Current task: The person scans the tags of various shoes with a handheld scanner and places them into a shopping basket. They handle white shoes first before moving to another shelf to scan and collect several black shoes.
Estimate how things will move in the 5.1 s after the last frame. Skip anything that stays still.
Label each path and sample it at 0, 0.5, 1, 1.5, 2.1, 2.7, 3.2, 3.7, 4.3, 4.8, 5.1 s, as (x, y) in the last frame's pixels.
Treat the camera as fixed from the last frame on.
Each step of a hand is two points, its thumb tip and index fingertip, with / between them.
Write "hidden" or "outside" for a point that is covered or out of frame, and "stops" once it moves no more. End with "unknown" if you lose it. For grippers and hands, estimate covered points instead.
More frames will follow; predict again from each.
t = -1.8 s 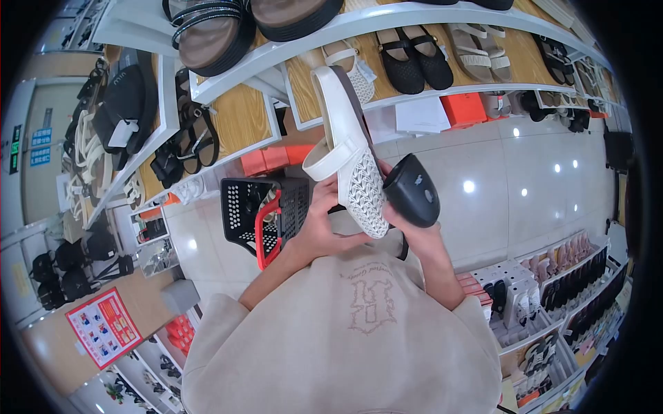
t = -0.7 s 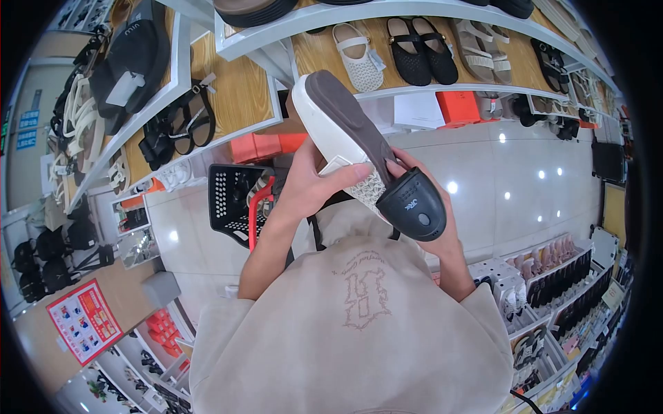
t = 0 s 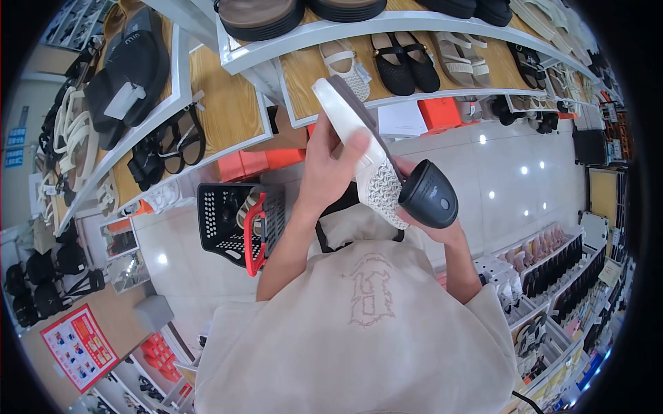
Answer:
black handheld barcode scanner: (429, 195) (437, 185) (439, 197) (441, 204) (444, 207) (445, 205) (449, 176) (472, 188) (482, 177) (456, 176) (424, 217)
white woven strap shoe: (365, 153) (383, 162) (457, 138) (481, 144) (508, 166) (480, 172) (432, 147) (448, 154) (435, 148) (398, 143) (390, 149)
left hand: (371, 138)/(357, 114) (366, 124)/(352, 102) (384, 136)/(348, 98) (385, 138)/(356, 101) (396, 149)/(373, 105) (365, 128)/(359, 112) (355, 114)/(347, 106) (361, 123)/(354, 113) (348, 137)/(350, 127) (312, 120)/(340, 120) (297, 124)/(343, 120)
right hand: (395, 212)/(394, 164) (409, 210)/(402, 170) (407, 220)/(403, 173) (407, 225)/(406, 179) (411, 228)/(412, 181) (411, 236)/(410, 188) (438, 188)/(417, 164) (440, 191)/(446, 164) (460, 179)/(459, 158) (426, 184)/(429, 159) (404, 215)/(411, 186)

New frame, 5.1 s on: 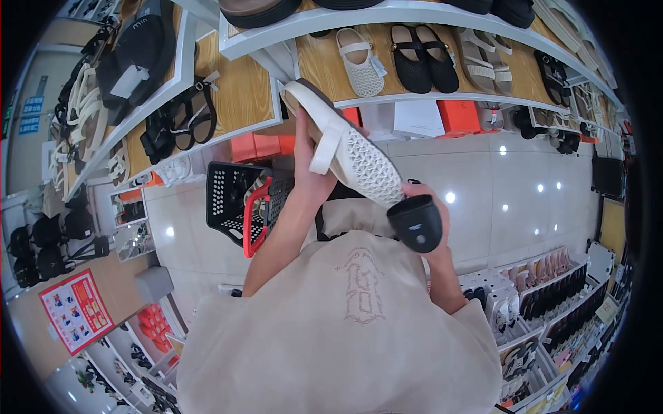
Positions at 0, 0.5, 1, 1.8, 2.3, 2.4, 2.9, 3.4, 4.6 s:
black handheld barcode scanner: (416, 223) (410, 155) (381, 103) (376, 140) (392, 220) (405, 219) (409, 196) stops
white woven strap shoe: (344, 145) (349, 113) (323, 84) (309, 74) stops
white woven strap shoe with tag: (360, 63) (360, 63) (363, 61) (370, 94) (357, 123) (354, 122) (341, 143) (328, 138) (318, 123)
left hand: (294, 113)/(342, 112) (325, 115)/(344, 106) (325, 103)/(324, 103) (342, 125)/(357, 131) (339, 121)/(353, 123) (333, 124)/(350, 124) (343, 159)/(343, 138) (338, 155)/(327, 131) (338, 155)/(315, 123)
right hand: (397, 218)/(407, 188) (386, 157)/(387, 157) (365, 106)/(366, 104) (380, 152)/(383, 132) (379, 225)/(374, 188) (380, 223)/(379, 189) (385, 208)/(386, 171) (403, 214)/(407, 197) (408, 222)/(410, 204)

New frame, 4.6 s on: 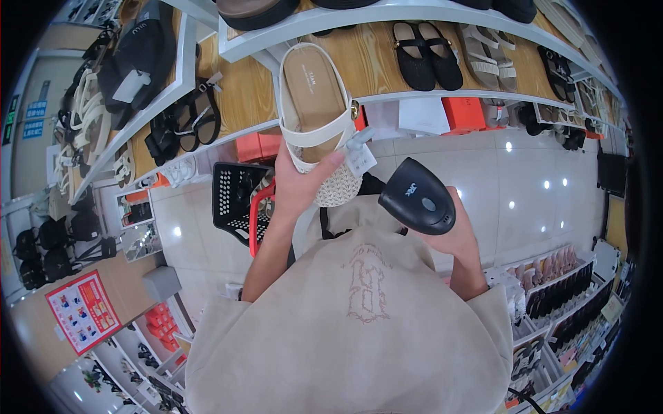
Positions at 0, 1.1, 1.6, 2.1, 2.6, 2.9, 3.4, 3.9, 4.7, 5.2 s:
black handheld barcode scanner: (417, 197) (452, 199) (451, 209) (447, 218) (463, 196) (464, 194) (478, 189) (474, 184) (476, 180) (474, 185)
white woven strap shoe with tag: (319, 124) (369, 160) (363, 163) (348, 170) (364, 160) (360, 159) (375, 158) (376, 164) (381, 155) (374, 161)
left hand: (341, 156)/(317, 123) (331, 120)/(323, 109) (324, 122)/(317, 111) (307, 118)/(305, 118) (317, 145)/(309, 105) (313, 150)/(304, 109) (309, 152)/(307, 109) (310, 152)/(315, 128) (317, 138)/(329, 125) (311, 147)/(321, 129)
right hand: (412, 222)/(414, 204) (419, 214)/(430, 186) (417, 223)/(429, 194) (408, 231)/(421, 203) (427, 206)/(440, 169) (427, 204)/(441, 168) (448, 203)/(447, 166) (447, 201)/(447, 169) (451, 191)/(447, 165) (444, 200)/(446, 170)

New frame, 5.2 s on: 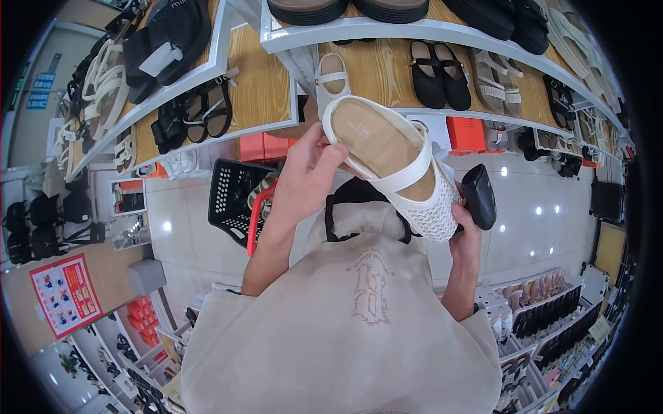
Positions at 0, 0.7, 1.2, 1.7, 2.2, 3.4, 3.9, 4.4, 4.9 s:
black handheld barcode scanner: (479, 197) (415, 220) (417, 130) (389, 110) (410, 141) (322, 189) (265, 243) (263, 284) (254, 286)
white woven strap shoe: (333, 80) (333, 80) (335, 84) (333, 80) (334, 76) (232, 243) (229, 221) (234, 201) (232, 194)
white woven strap shoe with tag: (394, 166) (360, 164) (378, 103) (373, 82) (385, 82) (265, 246) (196, 224) (204, 205) (236, 328)
left hand: (344, 143)/(351, 128) (336, 126)/(353, 124) (341, 102)/(335, 91) (347, 103)/(345, 81) (359, 100)/(355, 85) (224, 267)/(226, 260) (227, 227)/(227, 223) (236, 215)/(232, 204) (233, 208)/(233, 207)
right hand: (451, 208)/(454, 182) (402, 231)/(405, 206) (399, 135)/(399, 131) (374, 116)/(374, 120) (396, 149)/(396, 150) (316, 206)/(320, 198) (259, 256)/(263, 247) (258, 293)/(265, 281) (248, 293)/(256, 283)

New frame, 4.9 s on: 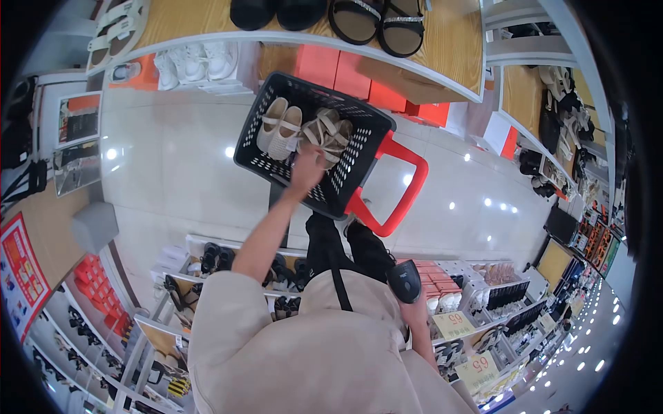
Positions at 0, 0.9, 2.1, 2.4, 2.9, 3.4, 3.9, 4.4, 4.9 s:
black handheld barcode scanner: (404, 280) (438, 286) (466, 287) (454, 293) (391, 306) (394, 298) (430, 282) (455, 294) (456, 296)
black shopping basket with red handle: (314, 143) (322, 158) (401, 212) (408, 219) (419, 242) (431, 251) (448, 256) (459, 277) (462, 285)
left hand: (322, 155)/(319, 152) (411, 204)/(398, 207) (432, 279)/(423, 273) (416, 305)/(410, 295) (375, 303)/(374, 289) (388, 271)/(395, 264) (427, 250)/(433, 248) (460, 257)/(459, 255) (469, 273)/(469, 271)
right hand: (397, 290)/(405, 276) (432, 296)/(436, 286) (458, 298)/(463, 289) (448, 302)/(455, 292) (388, 314)/(396, 305) (388, 306)/(397, 296) (422, 290)/(424, 286) (448, 297)/(450, 299) (453, 295)/(451, 298)

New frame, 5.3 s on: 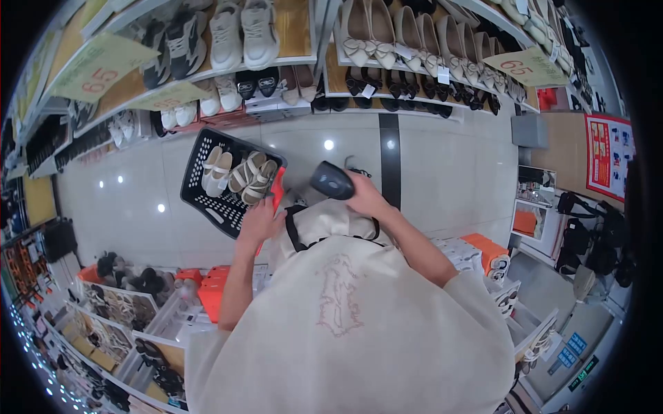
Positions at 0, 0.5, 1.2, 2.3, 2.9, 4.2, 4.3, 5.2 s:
black handheld barcode scanner: (333, 181) (430, 140) (458, 122) (490, 90) (494, 94) (511, 125) (510, 124) (499, 103)
black shopping basket with red handle: (233, 181) (261, 160) stops
pair of cream flats with bows: (368, 34) (368, 34) (370, 37) (394, 120) (411, 110) (457, 102) (458, 103) (436, 86)
left hand: (284, 213)/(271, 201) (389, 65)/(381, 47) (375, 33)/(362, 32) (360, 128)/(358, 121) (402, 106)/(400, 103) (453, 125)/(436, 94) (456, 127)/(440, 97) (408, 92)/(418, 85)
right hand: (336, 196)/(334, 177) (427, 148)/(431, 134) (458, 131)/(457, 117) (476, 92)/(470, 85) (480, 94)/(475, 86) (496, 127)/(483, 108) (495, 127)/(482, 108) (481, 111)/(475, 83)

